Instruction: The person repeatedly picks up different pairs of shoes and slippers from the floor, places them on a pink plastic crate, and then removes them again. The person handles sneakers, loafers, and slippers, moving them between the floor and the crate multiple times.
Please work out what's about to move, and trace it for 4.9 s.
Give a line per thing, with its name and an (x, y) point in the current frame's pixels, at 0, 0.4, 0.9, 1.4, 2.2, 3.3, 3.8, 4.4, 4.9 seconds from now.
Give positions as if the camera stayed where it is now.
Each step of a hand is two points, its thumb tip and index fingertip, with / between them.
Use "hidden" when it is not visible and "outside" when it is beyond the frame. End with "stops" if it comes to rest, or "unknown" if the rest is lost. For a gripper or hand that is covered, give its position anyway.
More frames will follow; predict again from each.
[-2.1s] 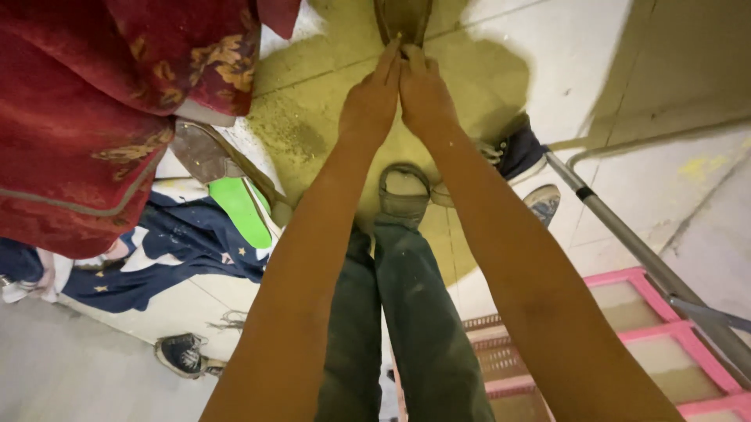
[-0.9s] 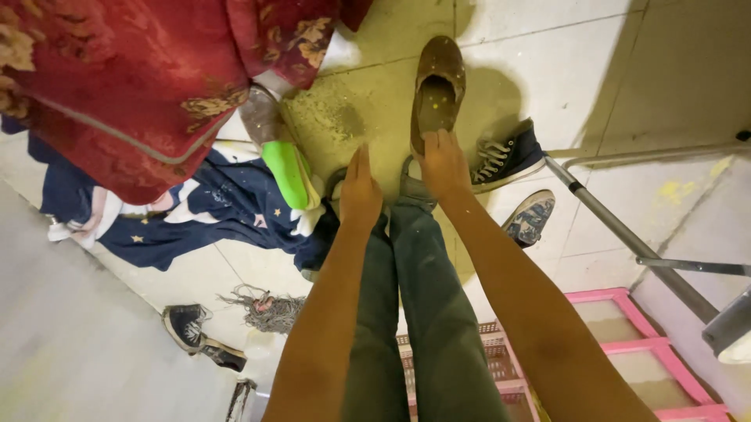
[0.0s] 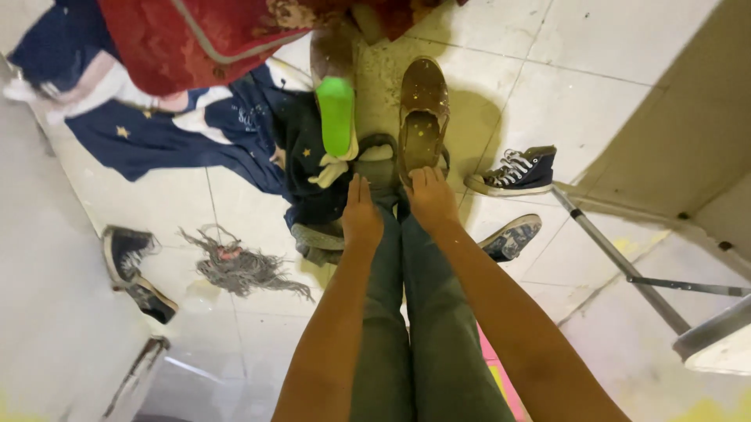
brown paint-speckled loafer: (422, 121) (394, 126) (376, 105) (377, 103) (389, 97) (402, 198) (460, 350) outside hidden
brown loafer with green and white insoles: (334, 94) (334, 94) (334, 94) (334, 94) (346, 115) (328, 225) (331, 373) outside hidden
left hand: (370, 206)/(362, 177) (373, 215)/(358, 190) (383, 188)/(369, 168) (381, 165)/(367, 143) (370, 138)/(369, 131) (353, 270)/(344, 249) (370, 414)/(364, 397) outside outside
right hand: (407, 188)/(411, 174) (397, 196)/(398, 187) (382, 169)/(380, 158) (377, 146)/(376, 139) (386, 145)/(383, 130) (399, 258)/(411, 235) outside/(474, 420) outside outside

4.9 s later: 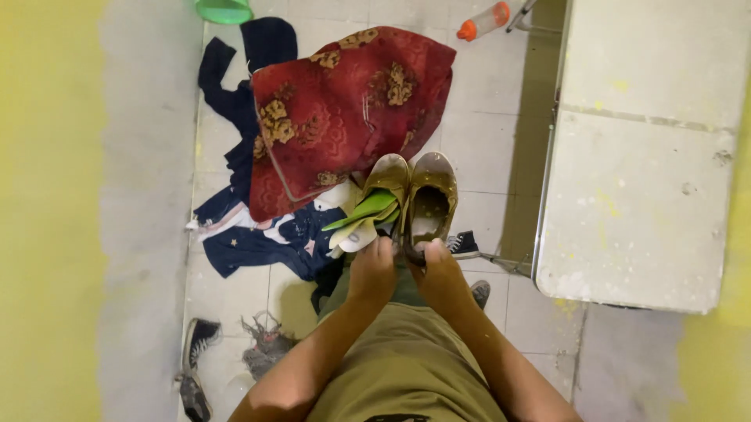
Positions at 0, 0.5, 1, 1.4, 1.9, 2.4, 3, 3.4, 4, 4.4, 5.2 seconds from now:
brown paint-speckled loafer: (431, 205) (416, 232) (485, 276) (550, 344) (591, 399) outside outside outside outside outside outside
brown loafer with green and white insoles: (378, 205) (337, 235) (501, 298) (685, 420) outside outside outside outside outside outside outside
left hand: (391, 252)/(389, 248) (360, 273)/(362, 262) (409, 290)/(414, 288) (476, 338)/(485, 339) (522, 378)/(535, 381) (553, 376)/(558, 378) (558, 404)/(571, 410) outside outside outside outside
right hand: (411, 262)/(419, 248) (380, 288)/(397, 268) (435, 327)/(460, 315) (489, 379)/(518, 377) (525, 420)/outside outside outside outside outside outside outside

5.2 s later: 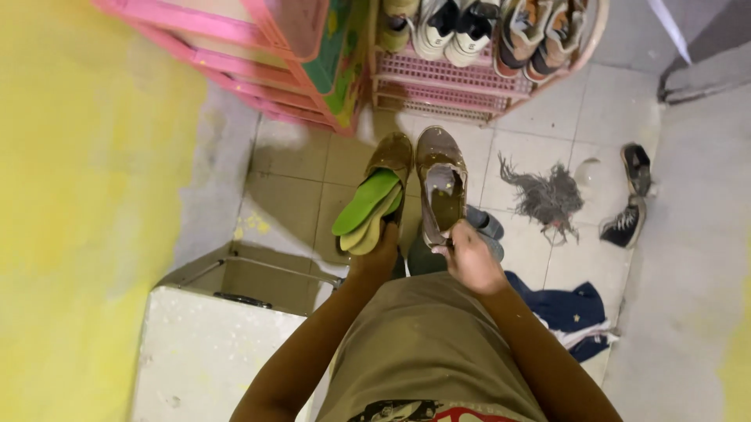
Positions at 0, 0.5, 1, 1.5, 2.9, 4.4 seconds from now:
brown paint-speckled loafer: (441, 184) (452, 167) (448, 104) (427, 89) (411, 80) (416, 74)
brown loafer with green and white insoles: (378, 196) (400, 154) (403, 100) (390, 89) (387, 90) (393, 69)
left hand: (393, 238)/(393, 229) (409, 195)/(407, 187) (409, 147)/(409, 137) (400, 123)/(398, 113) (396, 98)/(391, 88) (405, 175)/(402, 153)
right hand: (445, 250)/(452, 237) (448, 225)/(447, 217) (432, 163)/(439, 151) (421, 132)/(423, 122) (405, 91)/(408, 81) (423, 181)/(428, 156)

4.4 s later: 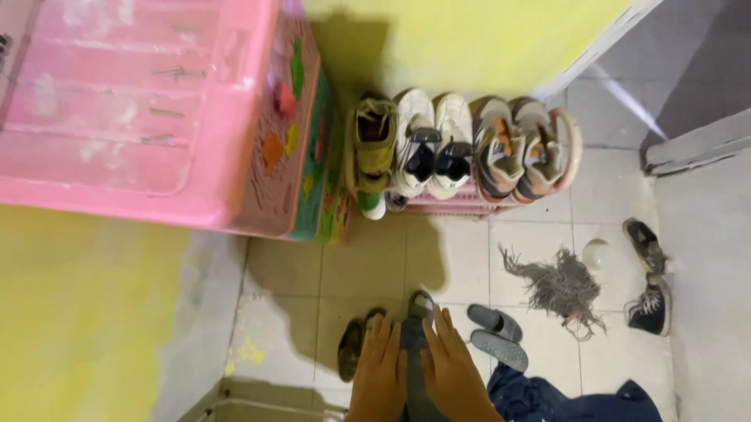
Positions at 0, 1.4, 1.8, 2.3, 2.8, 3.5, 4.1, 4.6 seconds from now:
left hand: (401, 351)/(395, 323) (495, 411)/(511, 371) (574, 409)/(588, 372) (606, 385)/(632, 359) (582, 373)/(605, 362) outside (578, 420)/outside (526, 351)/(537, 356)
right hand: (424, 354)/(425, 322) outside/(567, 382) outside/(646, 406) outside outside outside outside (556, 402)/(577, 421)

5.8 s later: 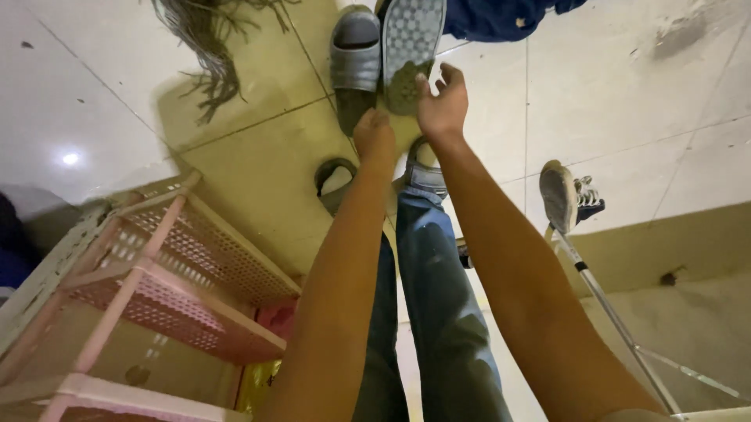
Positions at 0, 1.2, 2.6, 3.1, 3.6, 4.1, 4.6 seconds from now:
gray ribbed slipper: (356, 68) (357, 56) (320, 372) outside hidden hidden hidden
gray ribbed slipper: (411, 49) (400, 47) (435, 397) outside hidden hidden hidden
left hand: (386, 113)/(390, 117) (365, 81)/(370, 81) (345, 400)/(353, 374) outside outside unknown
right hand: (420, 77)/(445, 65) (397, 70)/(397, 79) outside outside unknown

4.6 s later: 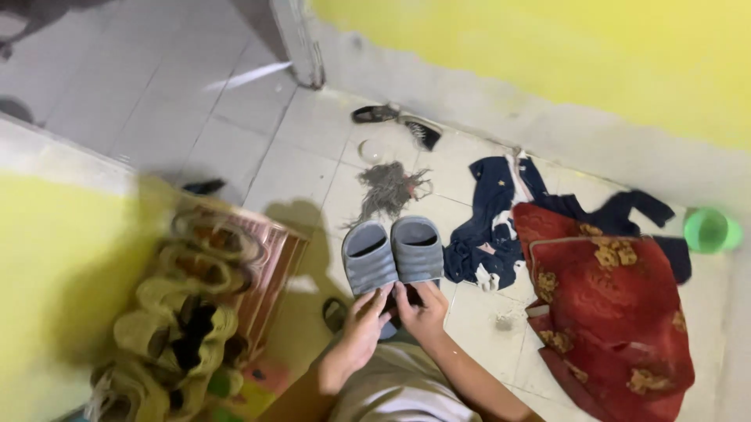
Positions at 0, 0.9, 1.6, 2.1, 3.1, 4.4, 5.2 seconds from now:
gray ribbed slipper: (368, 260) (274, 283) (268, 294) (257, 336) (269, 347) hidden (267, 317)
gray ribbed slipper: (418, 252) (297, 258) (290, 250) (273, 292) (284, 317) hidden (272, 294)
left hand: (379, 291)/(392, 283) (296, 307)/(310, 294) (301, 306)/(303, 290) (298, 348)/(294, 335) (294, 358)/(288, 348) (264, 312)/(259, 308) (296, 329)/(285, 320)
right hand: (399, 284)/(405, 282) (294, 300)/(297, 292) (302, 286)/(306, 277) (290, 327)/(299, 318) (291, 340)/(299, 333) (262, 299)/(263, 295) (306, 310)/(295, 305)

